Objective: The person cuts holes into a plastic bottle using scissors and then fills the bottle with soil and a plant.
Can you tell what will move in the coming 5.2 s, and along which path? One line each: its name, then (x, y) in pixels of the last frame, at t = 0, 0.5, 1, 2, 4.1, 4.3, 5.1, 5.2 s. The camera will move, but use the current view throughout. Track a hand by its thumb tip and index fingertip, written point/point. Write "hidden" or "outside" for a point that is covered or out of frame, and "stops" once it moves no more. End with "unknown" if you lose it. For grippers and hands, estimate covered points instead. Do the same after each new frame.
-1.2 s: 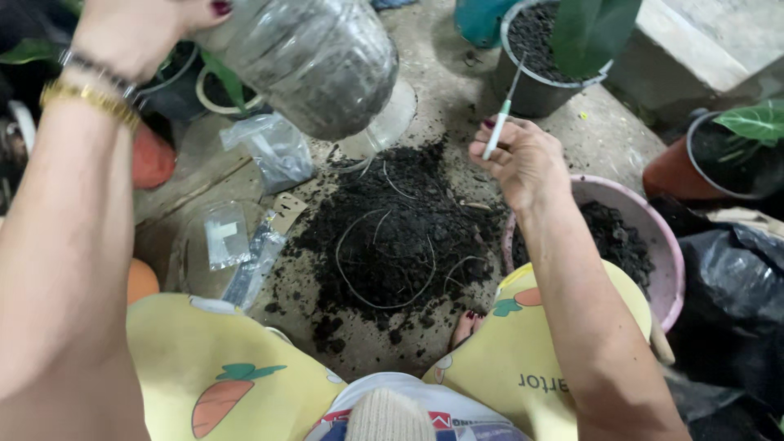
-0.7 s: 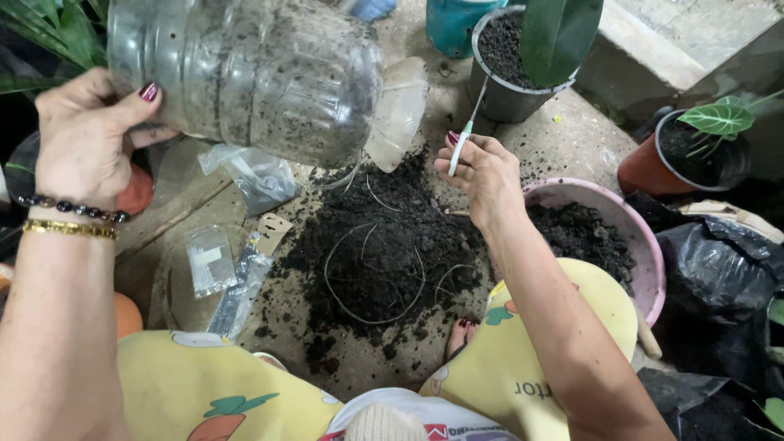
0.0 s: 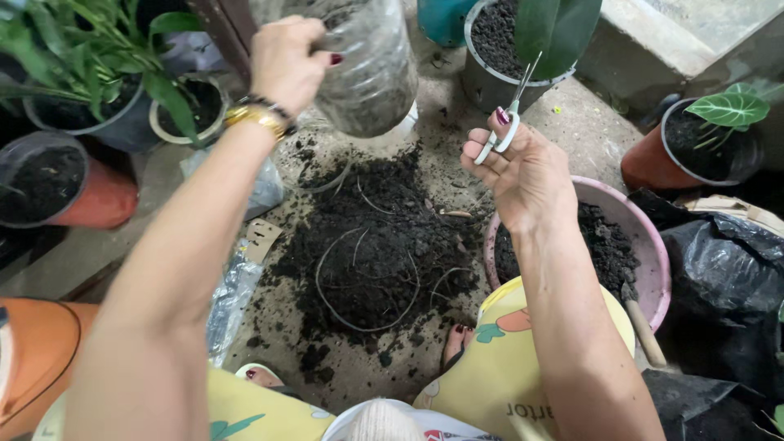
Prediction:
large clear plastic bottle planter: (353, 59) (387, 65) (385, 74) (385, 75) hidden (246, 96) (151, 90) (144, 86)
small white-handled scissors: (511, 113) (535, 99) (532, 99) (522, 108) (464, 129) (448, 131) (438, 147) (439, 144)
left hand: (319, 52)/(322, 51) (385, 86)/(386, 61) (382, 97)/(380, 89) (395, 93)/(396, 78) unknown
right hand: (506, 115)/(498, 121) (533, 103)/(519, 106) (531, 105)/(520, 110) (518, 112)/(507, 115) (460, 134)/(454, 139) (444, 137)/(439, 143) (432, 158)/(432, 153) (432, 157)/(432, 150)

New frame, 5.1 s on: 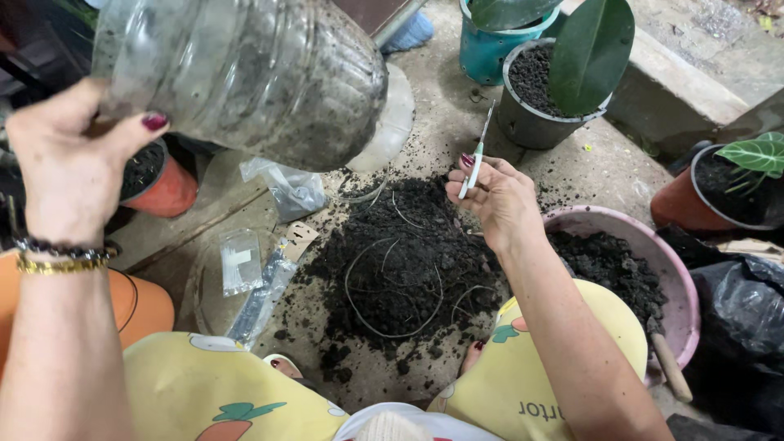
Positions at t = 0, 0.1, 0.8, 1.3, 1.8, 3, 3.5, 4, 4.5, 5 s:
large clear plastic bottle planter: (251, 76) (248, 71) (241, 75) (285, 119) (404, 70) hidden hidden hidden (275, 127) (299, 150)
small white-handled scissors: (478, 153) (479, 151) (468, 155) (489, 149) (565, 117) (563, 131) (493, 152) (451, 168) (466, 172) (482, 167)
left hand: (161, 119)/(142, 97) (154, 132)/(133, 102) (153, 135)/(149, 137) (203, 143)/(212, 138) (390, 56)/(378, 54) unknown
right hand: (471, 161)/(471, 159) (471, 161)/(471, 156) (458, 173)/(460, 163) (480, 159)/(473, 158) (558, 125)/(549, 126) (554, 136)/(547, 137) (497, 162)/(488, 159) (469, 159)/(448, 171) (447, 163)/(444, 173) (448, 177)/(450, 166)

